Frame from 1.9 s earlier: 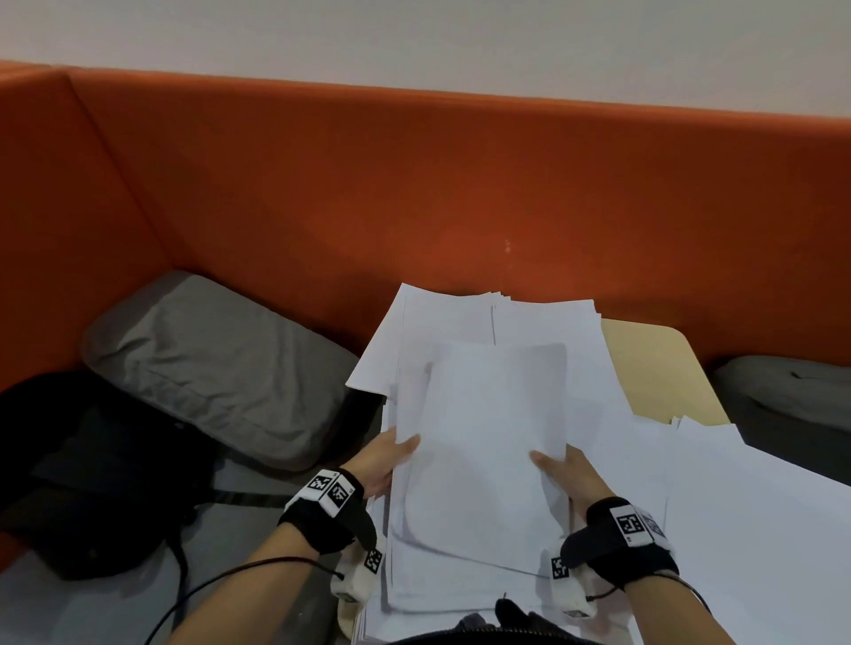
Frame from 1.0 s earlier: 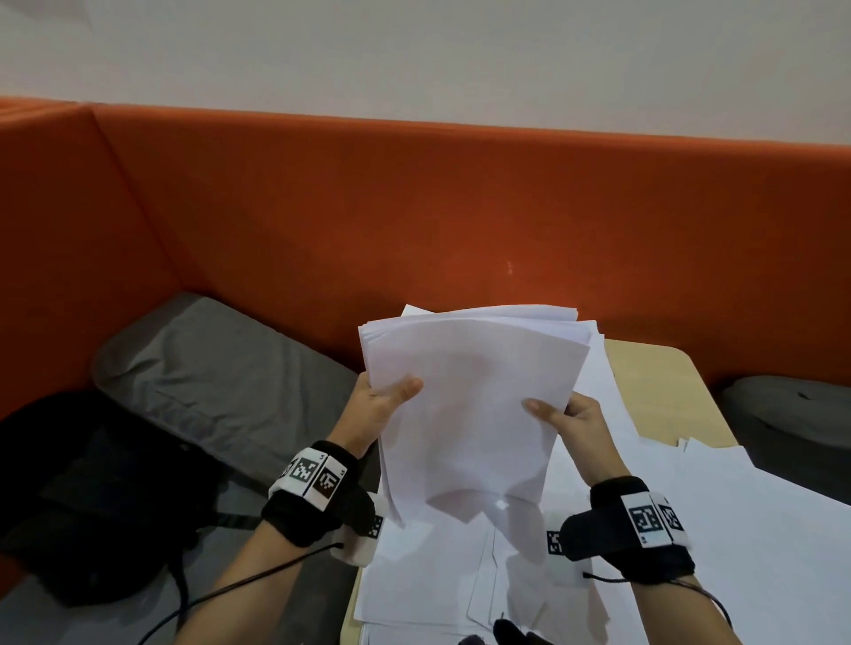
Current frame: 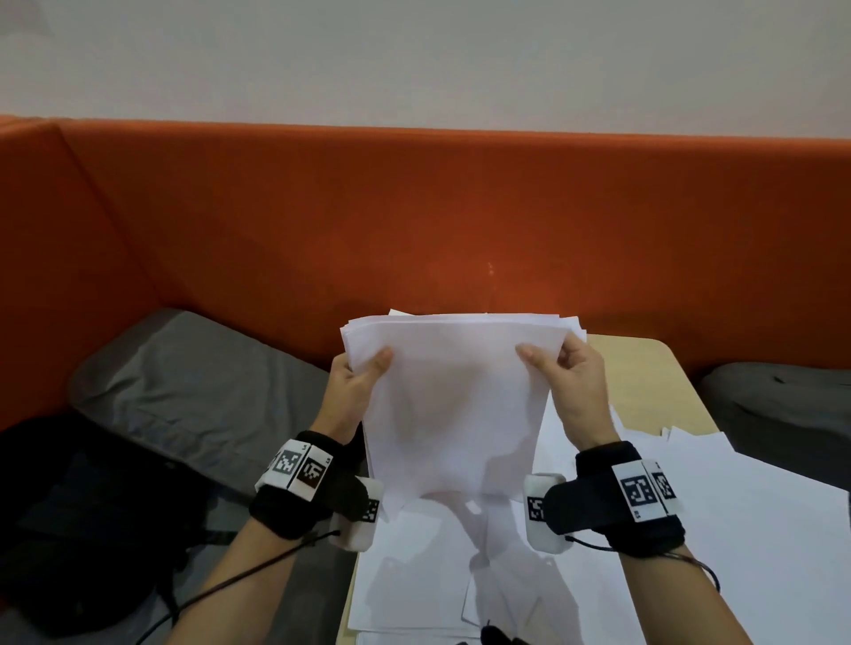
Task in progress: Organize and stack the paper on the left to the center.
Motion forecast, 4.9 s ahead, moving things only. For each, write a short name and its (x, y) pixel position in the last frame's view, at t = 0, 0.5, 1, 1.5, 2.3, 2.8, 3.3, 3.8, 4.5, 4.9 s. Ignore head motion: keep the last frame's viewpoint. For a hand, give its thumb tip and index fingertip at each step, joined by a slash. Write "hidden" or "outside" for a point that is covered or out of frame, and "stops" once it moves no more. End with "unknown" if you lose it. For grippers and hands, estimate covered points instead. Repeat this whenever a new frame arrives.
stack of white paper: (455, 410) (457, 376) (481, 406) (481, 474) (482, 472) (484, 472) (500, 434) (468, 388) (466, 370) (455, 423)
left hand: (389, 349)/(400, 348) (407, 448)/(411, 434) (372, 442)/(376, 434) (374, 479)/(381, 476) (381, 469)/(378, 450) (392, 478)/(388, 485) (298, 404)/(288, 418) (344, 397)/(349, 402) (393, 376)/(393, 355) (388, 381)/(392, 369)
right hand: (518, 347)/(521, 335) (503, 461)/(503, 453) (536, 416)/(533, 406) (528, 478)/(532, 479) (528, 477)/(534, 482) (531, 477)/(535, 478) (552, 452)/(551, 447) (521, 411)/(514, 403) (515, 393)/(518, 375) (496, 408)/(499, 403)

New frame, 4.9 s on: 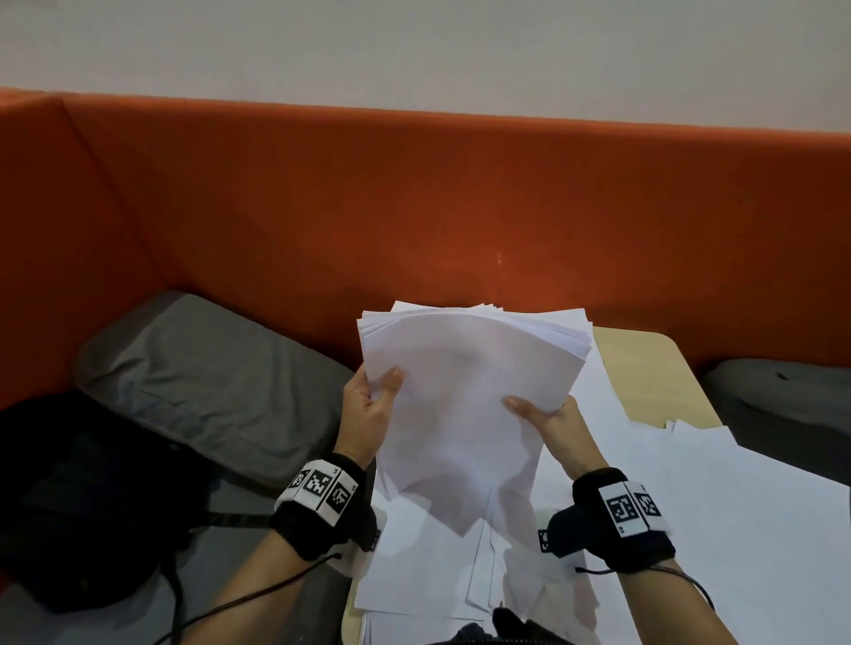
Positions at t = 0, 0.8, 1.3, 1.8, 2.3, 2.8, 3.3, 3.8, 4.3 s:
stack of white paper: (465, 410) (457, 393) (487, 478) (489, 473) (490, 472) (490, 472) (490, 473) (494, 473) (498, 432)
left hand: (398, 367)/(403, 354) (399, 389)/(407, 382) (393, 467)/(388, 472) (384, 468)/(382, 458) (383, 474)/(376, 471) (390, 472)/(386, 464) (383, 467)/(382, 454) (383, 469)/(381, 472) (315, 423)/(327, 412)
right hand: (506, 396)/(509, 391) (502, 407)/(501, 406) (538, 469)/(541, 475) (536, 473)/(544, 481) (537, 471)/(543, 481) (536, 471)/(544, 480) (536, 470)/(544, 479) (537, 471)/(542, 477) (544, 433)/(542, 428)

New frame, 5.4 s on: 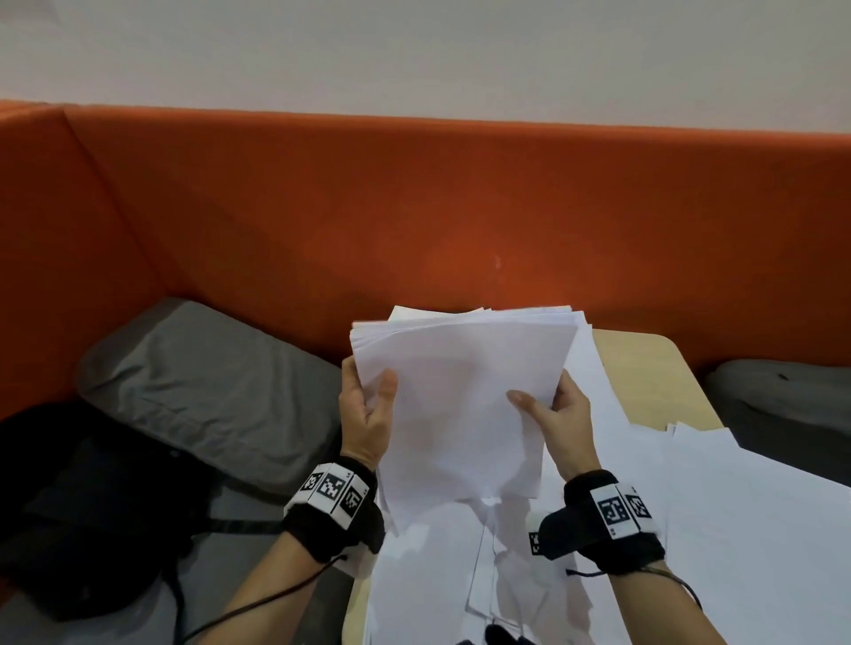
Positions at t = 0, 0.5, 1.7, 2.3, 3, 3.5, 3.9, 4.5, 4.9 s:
stack of white paper: (460, 412) (461, 395) (483, 451) (481, 449) (496, 435) (416, 459) (478, 370) (489, 390) (494, 396)
left hand: (394, 368)/(379, 354) (399, 373)/(393, 358) (383, 479)/(383, 460) (399, 480)/(395, 475) (304, 450)/(321, 435) (366, 425)/(353, 408) (412, 361)/(401, 331) (426, 398)/(423, 374) (425, 431)/(423, 408)
right hand: (511, 392)/(525, 365) (498, 409)/(504, 397) (532, 470)/(533, 472) (531, 470)/(533, 473) (538, 461)/(536, 459) (467, 468)/(466, 459) (509, 391)/(508, 378) (537, 385)/(533, 381) (535, 410)/(538, 408)

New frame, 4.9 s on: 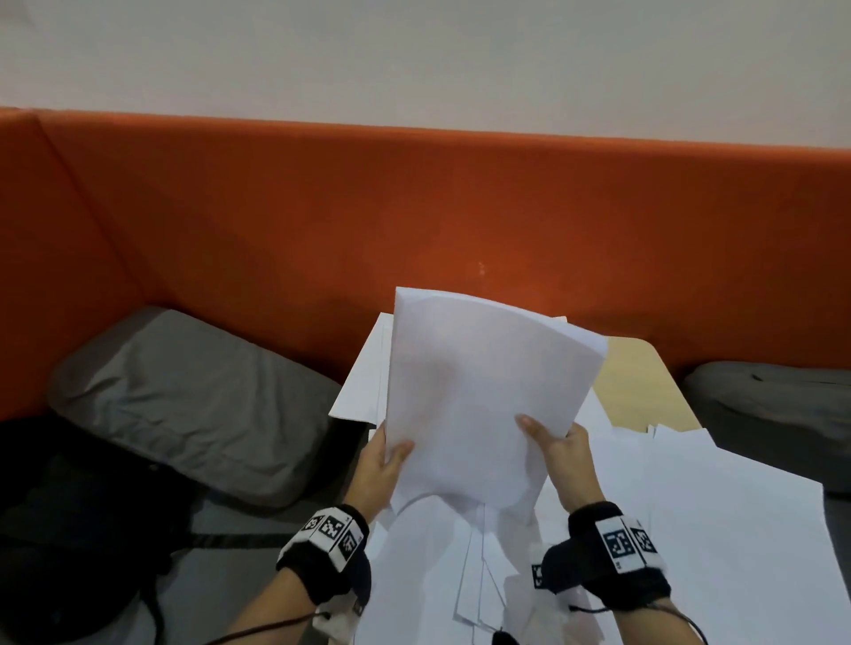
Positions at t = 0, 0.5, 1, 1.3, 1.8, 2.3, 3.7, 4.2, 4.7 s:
stack of white paper: (479, 402) (465, 404) (479, 506) (479, 505) (486, 490) (501, 468) (454, 364) (451, 384) (456, 384)
left hand: (411, 438)/(409, 415) (399, 382)/(404, 370) (373, 478)/(377, 475) (381, 473)/(380, 457) (386, 452)/(374, 443) (379, 436)/(379, 440) (385, 338)/(376, 323) (379, 332)/(371, 324) (406, 399)/(404, 385)
right hand: (519, 414)/(522, 413) (511, 398)/(511, 403) (530, 474)/(533, 480) (529, 474)/(534, 480) (531, 464)/(535, 472) (540, 451)/(544, 455) (509, 345)/(519, 332) (509, 343)/(512, 335) (507, 370)/(506, 375)

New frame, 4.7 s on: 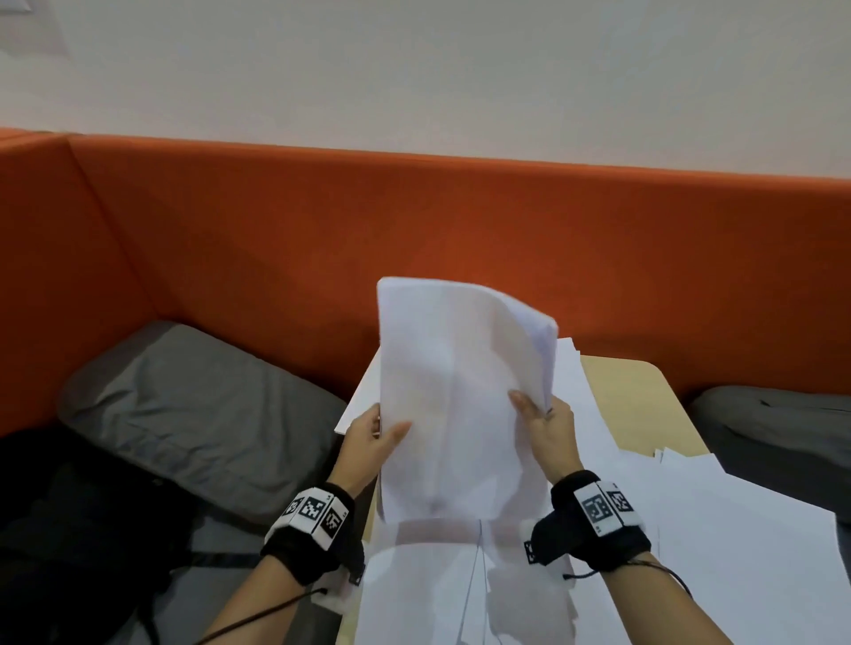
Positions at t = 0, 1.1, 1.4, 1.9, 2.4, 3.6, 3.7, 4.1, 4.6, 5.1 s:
stack of white paper: (463, 404) (478, 508) (479, 509) (479, 492) (446, 511) (452, 424) (456, 423) (472, 499) (469, 521) (483, 502)
left hand: (412, 418)/(410, 404) (384, 497)/(380, 493) (393, 493)/(385, 495) (390, 478)/(371, 487) (392, 489)/(392, 459) (394, 379)/(389, 362) (388, 366)/(388, 362) (384, 493)/(377, 499) (384, 493)/(386, 492) (367, 442)/(361, 455)
right hand: (513, 392)/(512, 396) (524, 488)/(533, 496) (524, 487)/(532, 496) (518, 471)/(521, 472) (481, 487)/(485, 481) (494, 395)/(498, 394) (502, 384)/(505, 386) (510, 447)/(517, 451) (514, 480)/(522, 481) (521, 464)/(525, 465)

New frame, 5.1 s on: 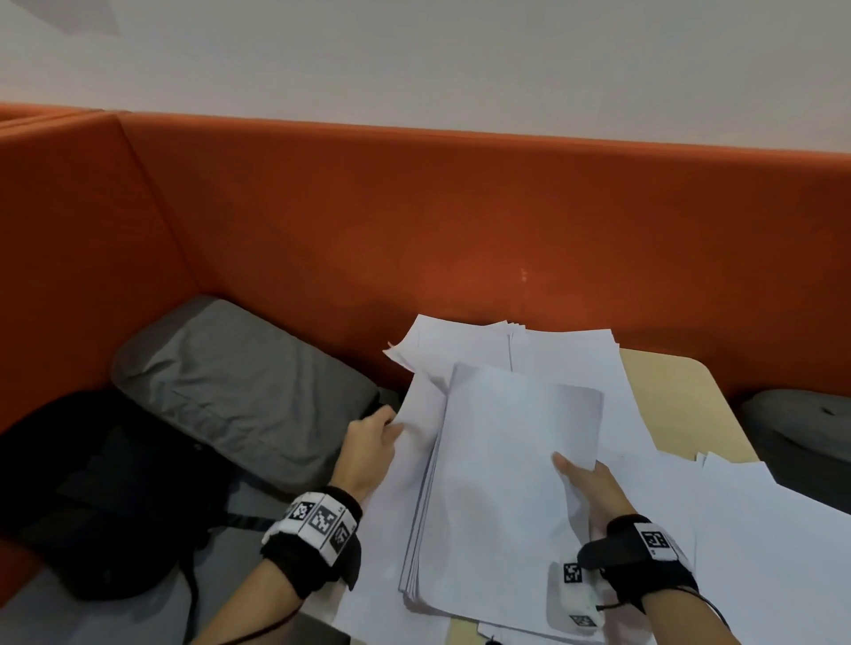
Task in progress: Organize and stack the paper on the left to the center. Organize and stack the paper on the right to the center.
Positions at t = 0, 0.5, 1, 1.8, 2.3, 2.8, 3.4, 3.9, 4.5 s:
stack of white paper: (508, 492) (480, 414) (492, 399) (476, 420) (481, 418) (490, 398) (527, 315) (655, 373) (706, 431)
left hand: (394, 425)/(388, 437) (408, 356)/(416, 359) (436, 384)/(427, 362) (418, 372)/(407, 354) (407, 342)/(412, 353) (439, 457)/(439, 448) (457, 389)/(457, 363) (585, 401)/(580, 381) (659, 480)/(631, 460)
right hand: (550, 457)/(554, 459) (528, 386)/(524, 380) (534, 396)/(527, 377) (520, 388)/(528, 381) (548, 358)/(545, 372) (509, 472)/(514, 461) (578, 407)/(575, 393) (753, 437)/(738, 422) (780, 515)/(781, 507)

